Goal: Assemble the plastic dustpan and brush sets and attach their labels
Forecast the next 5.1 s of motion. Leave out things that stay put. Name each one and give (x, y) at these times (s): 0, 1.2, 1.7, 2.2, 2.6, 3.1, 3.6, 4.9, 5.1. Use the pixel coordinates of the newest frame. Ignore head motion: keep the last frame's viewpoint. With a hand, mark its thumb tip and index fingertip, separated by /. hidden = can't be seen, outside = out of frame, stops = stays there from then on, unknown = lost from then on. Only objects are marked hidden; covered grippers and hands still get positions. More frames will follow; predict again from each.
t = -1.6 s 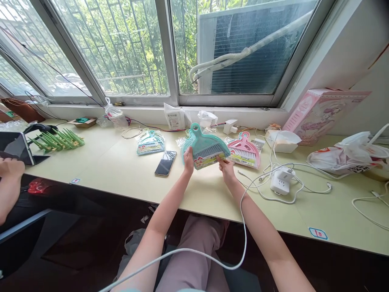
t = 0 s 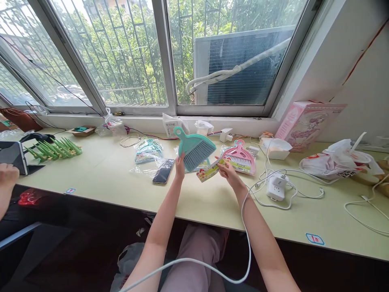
teal plastic dustpan: (194, 149) (215, 164) (205, 156) (180, 149) (221, 162) (215, 158) (216, 161) stops
teal hand brush: (196, 152) (217, 164) (218, 165) (220, 164) (222, 163) (215, 161) (216, 165) stops
yellow printed label card: (210, 170) (220, 188) stops
left hand: (183, 152)/(186, 151) (210, 177)/(209, 168) (199, 167)/(197, 162) (169, 154)/(171, 152) (212, 174)/(212, 163) (207, 164)/(206, 159) (210, 165)/(209, 161) (206, 162)/(209, 161) (206, 163)/(208, 159)
right hand: (218, 164)/(217, 164) (211, 168)/(215, 160) (218, 166)/(218, 163) unknown

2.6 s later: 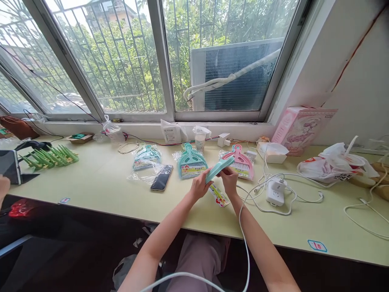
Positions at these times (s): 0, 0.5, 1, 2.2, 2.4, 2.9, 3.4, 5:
teal plastic dustpan: (219, 168) (214, 164) (214, 167) (213, 168) (212, 168) (216, 173) (211, 166) (207, 161)
teal hand brush: (221, 169) (214, 167) (214, 171) (213, 172) (212, 172) (216, 176) (212, 170) (208, 163)
yellow printed label card: (218, 195) (218, 195) (218, 195) (218, 195) (218, 195) (218, 195) (218, 195) (212, 173)
left hand: (211, 180)/(210, 169) (205, 170)/(204, 164) (208, 171)/(207, 166) (204, 168)/(207, 167) (204, 169)/(206, 165) (209, 175)/(210, 169) (200, 166)/(202, 164) (207, 170)/(193, 159)
right hand: (217, 169)/(219, 170) (223, 165)/(226, 161) (222, 165)/(223, 162) (221, 165)/(221, 164) (219, 166)/(219, 161) (220, 167)/(219, 167) (230, 163)/(226, 161) (221, 164)/(224, 171)

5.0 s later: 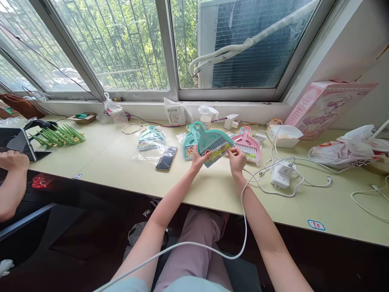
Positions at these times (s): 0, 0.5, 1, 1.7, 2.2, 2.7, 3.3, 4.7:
teal plastic dustpan: (212, 143) (206, 141) (217, 142) (218, 143) (215, 146) (210, 150) (208, 152) (206, 153)
teal hand brush: (213, 145) (208, 143) (218, 143) (219, 145) (216, 148) (211, 150) (209, 153) (207, 153)
clear plastic bag: (150, 153) (150, 153) (150, 153) (135, 166) (132, 166) (149, 154) (171, 150) (182, 145)
left hand: (212, 151)/(198, 141) (207, 148)/(192, 140) (200, 146)/(193, 137) (147, 159)/(142, 156) (146, 163)/(145, 156) (154, 158)/(156, 153) (178, 153)/(182, 152) (181, 147)/(190, 141)
right hand: (227, 146)/(229, 153) (221, 148)/(222, 150) (222, 151)/(225, 148) (223, 151)/(226, 149) (220, 152)/(223, 150) (217, 154)/(218, 150) (214, 155)/(216, 152) (215, 157)/(216, 154)

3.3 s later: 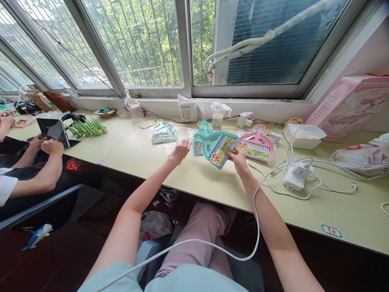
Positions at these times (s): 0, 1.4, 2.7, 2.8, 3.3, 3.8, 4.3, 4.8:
teal plastic dustpan: (218, 148) (216, 148) (214, 151) (215, 148) (218, 144) (226, 138) (235, 132) (231, 135)
teal hand brush: (219, 148) (217, 149) (215, 152) (216, 149) (219, 145) (227, 139) (235, 134) (232, 138)
yellow printed label card: (224, 152) (222, 154) (222, 156) (222, 153) (224, 149) (230, 147) (237, 143) (233, 146)
clear plastic bag: (182, 143) (193, 138) (197, 137) (199, 138) (212, 132) (224, 132) (235, 130) (232, 137)
left hand: (188, 147)/(192, 147) (192, 140)/(200, 135) (197, 140)/(206, 139) (198, 141)/(206, 141) (213, 145)/(217, 140) (217, 136)/(213, 128) (230, 141)/(219, 128) (223, 144)/(217, 131)
right hand: (224, 151)/(226, 148) (224, 152)/(226, 149) (223, 155)/(223, 152) (223, 154)/(223, 151) (224, 151)/(225, 148) (229, 148)/(231, 145) (236, 145)/(239, 142) (244, 143)/(243, 143)

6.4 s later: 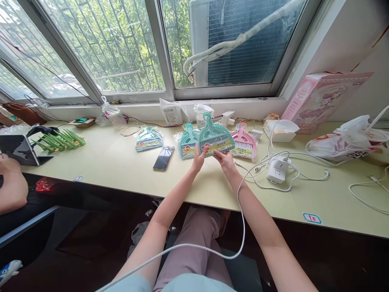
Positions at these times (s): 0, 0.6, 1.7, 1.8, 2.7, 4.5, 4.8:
teal plastic dustpan: (215, 136) (216, 138) (216, 139) (216, 139) (204, 140) (208, 136) (209, 137)
teal hand brush: (215, 139) (216, 141) (217, 141) (217, 141) (205, 141) (208, 139) (209, 140)
yellow printed label card: (216, 145) (218, 146) (218, 147) (218, 147) (207, 149) stops
clear plastic bag: (215, 140) (217, 141) (217, 142) (217, 142) (204, 142) (208, 140) (209, 141)
left hand: (207, 146)/(202, 140) (211, 149)/(206, 141) (216, 155)/(210, 142) (215, 154)/(209, 142) (198, 150)/(197, 145) (197, 142)/(197, 141) (198, 143)/(199, 142)
right hand: (215, 150)/(219, 145) (216, 150)/(221, 146) (216, 149)/(221, 147) (216, 149)/(220, 147) (222, 145)/(222, 146) (223, 145)/(223, 140) (215, 150)/(219, 146)

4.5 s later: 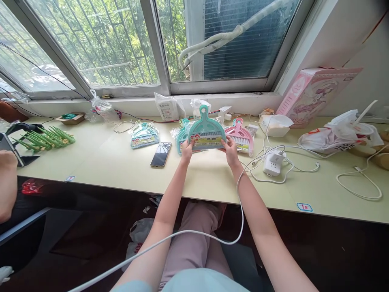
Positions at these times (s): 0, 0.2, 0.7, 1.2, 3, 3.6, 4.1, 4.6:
teal plastic dustpan: (206, 131) (208, 132) (234, 147) (233, 135) (230, 140) stops
teal hand brush: (206, 135) (208, 136) (234, 149) (233, 138) (230, 142) stops
yellow printed label card: (207, 142) (208, 143) (233, 156) (231, 144) (227, 149) stops
clear plastic bag: (206, 135) (208, 136) (234, 149) (233, 138) (230, 141) stops
teal dustpan and brush set: (145, 135) (145, 135) (145, 135) (145, 135) hidden (198, 130) (198, 135) (202, 140)
clear plastic bag: (145, 136) (145, 136) (145, 136) (145, 136) hidden (198, 134) (199, 137) (198, 138)
left hand: (195, 138)/(195, 137) (196, 139)/(197, 137) (183, 134)/(192, 136) (184, 136)/(190, 138) unknown
right hand: (221, 140)/(221, 136) (213, 145)/(217, 141) (241, 158)/(247, 156) (241, 146)/(251, 142) (227, 151)/(223, 153) (204, 145)/(201, 146) (214, 141)/(214, 140) (207, 144)/(211, 142)

